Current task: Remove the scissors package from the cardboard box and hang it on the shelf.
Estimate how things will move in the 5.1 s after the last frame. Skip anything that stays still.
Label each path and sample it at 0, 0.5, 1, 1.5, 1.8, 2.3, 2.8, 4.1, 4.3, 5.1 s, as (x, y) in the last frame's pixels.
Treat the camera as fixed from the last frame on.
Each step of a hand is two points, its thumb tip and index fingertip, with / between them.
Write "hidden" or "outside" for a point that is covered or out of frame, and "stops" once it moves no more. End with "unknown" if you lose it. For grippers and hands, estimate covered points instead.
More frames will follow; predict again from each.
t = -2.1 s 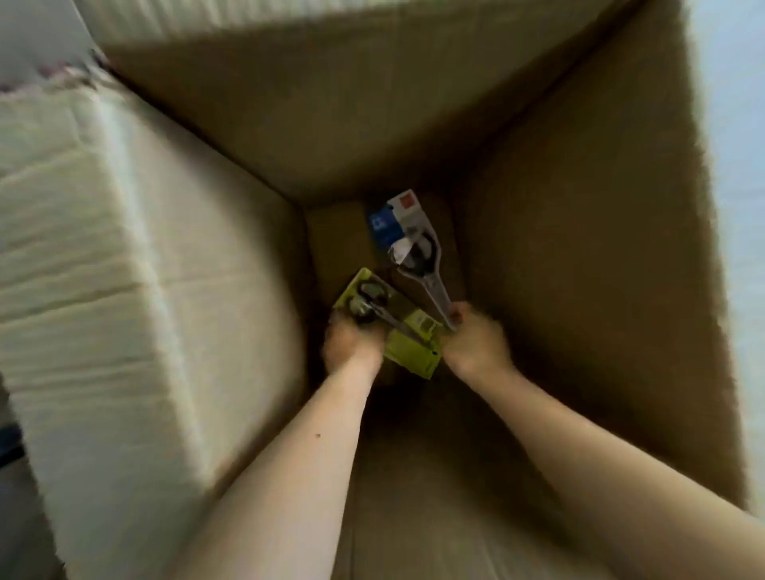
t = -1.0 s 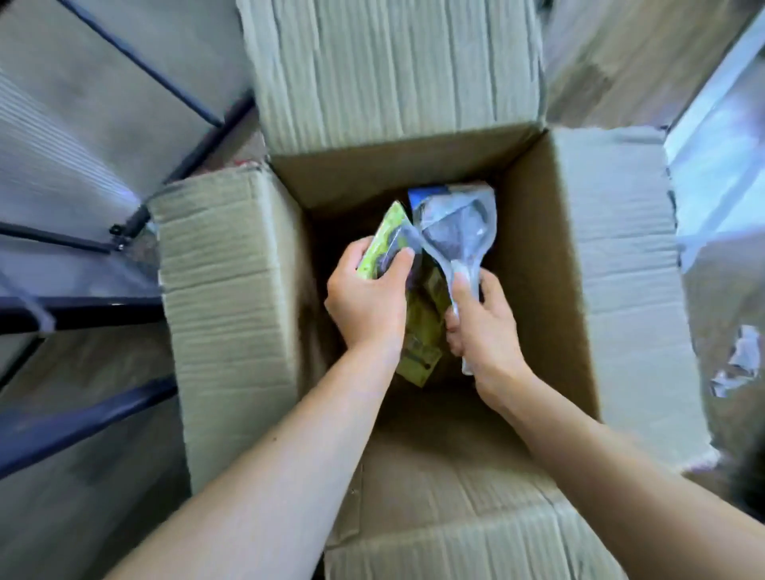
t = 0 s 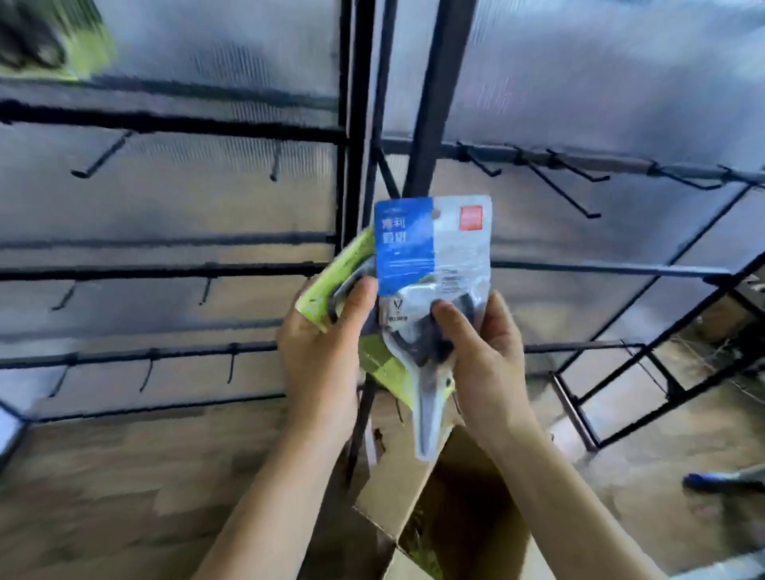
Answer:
blue and white scissors package: (432, 305) (43, 176) outside outside outside outside outside outside stops
green scissors package: (365, 313) outside outside outside outside outside outside outside outside outside
left hand: (376, 278)/(363, 250) outside outside outside outside outside outside outside outside outside
right hand: (435, 307)/(438, 291) outside outside outside outside outside outside outside outside outside

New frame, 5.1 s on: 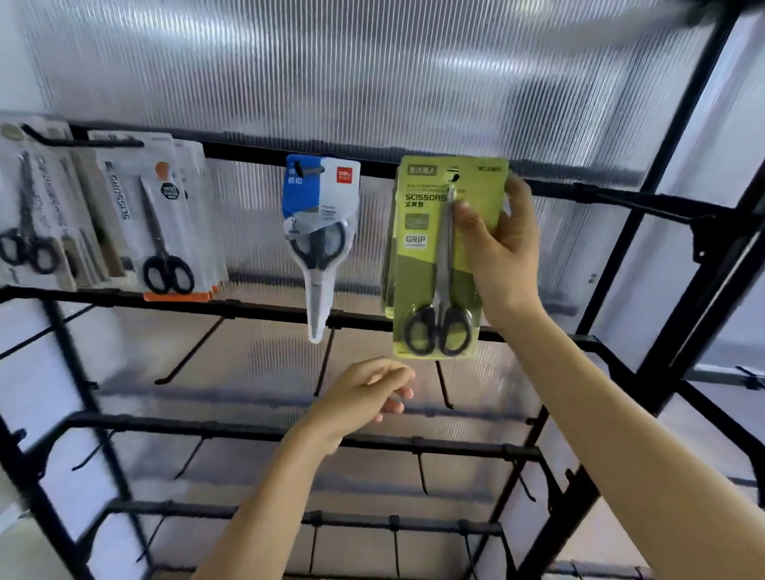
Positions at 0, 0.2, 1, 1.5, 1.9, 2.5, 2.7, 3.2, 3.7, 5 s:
green scissors package: (445, 257) (439, 257) (413, 243) (416, 238) stops
left hand: (409, 366)/(420, 373) (406, 358)/(417, 365) (383, 388)/(391, 375) (400, 363)/(413, 362) (610, 481)/(622, 481) outside outside outside outside outside
right hand: (460, 205)/(480, 174) (451, 202)/(510, 137) (440, 222)/(457, 167) (435, 301)/(460, 252) (606, 441)/(595, 423) outside outside outside outside outside

